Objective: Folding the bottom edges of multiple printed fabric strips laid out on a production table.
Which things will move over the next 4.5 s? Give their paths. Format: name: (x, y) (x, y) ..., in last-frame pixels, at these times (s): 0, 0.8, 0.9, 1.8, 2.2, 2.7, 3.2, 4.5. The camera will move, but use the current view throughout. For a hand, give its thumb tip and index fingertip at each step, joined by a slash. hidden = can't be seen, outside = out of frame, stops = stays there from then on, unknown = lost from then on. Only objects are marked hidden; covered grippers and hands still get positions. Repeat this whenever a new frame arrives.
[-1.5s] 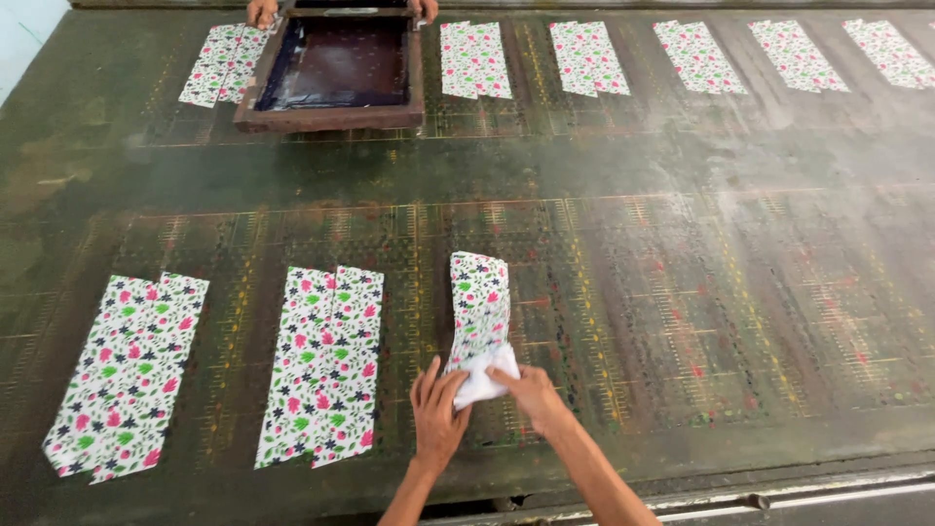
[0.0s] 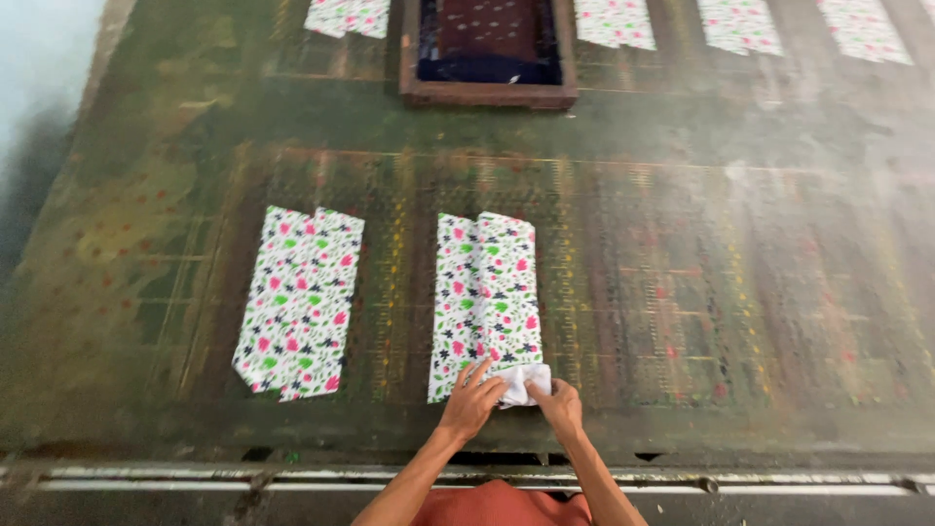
stack of floral fabric strips: (510, 308) (508, 287) (508, 268) (462, 302) (455, 310) (450, 298) (375, 292) (312, 308)
left hand: (497, 393)/(507, 384) (504, 368)/(499, 345) (503, 318)/(497, 296) (447, 391)/(451, 377) (441, 411)/(447, 382) (437, 388)/(437, 364) (353, 312)/(344, 284) (281, 409)/(284, 385)
right hand: (526, 382)/(535, 390) (524, 336)/(534, 356) (528, 292)/(538, 311) (471, 377)/(485, 382) (469, 381)/(479, 393) (456, 360)/(465, 375) (412, 281)/(415, 298) (308, 386)/(338, 390)

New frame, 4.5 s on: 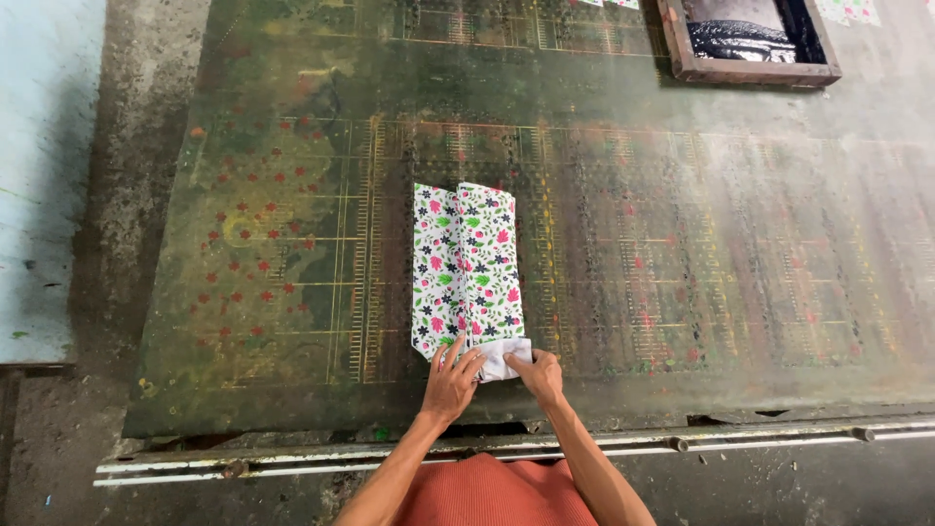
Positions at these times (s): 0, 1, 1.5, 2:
stack of floral fabric strips: (491, 282) (516, 231) (447, 221) (436, 277)
left hand: (474, 380)/(483, 358) (508, 255)/(495, 216) (432, 238)/(427, 197) (427, 367)/(429, 354)
right hand: (500, 357)/(517, 360) (535, 216)/(533, 236) (472, 213)/(474, 239) (452, 353)/(464, 363)

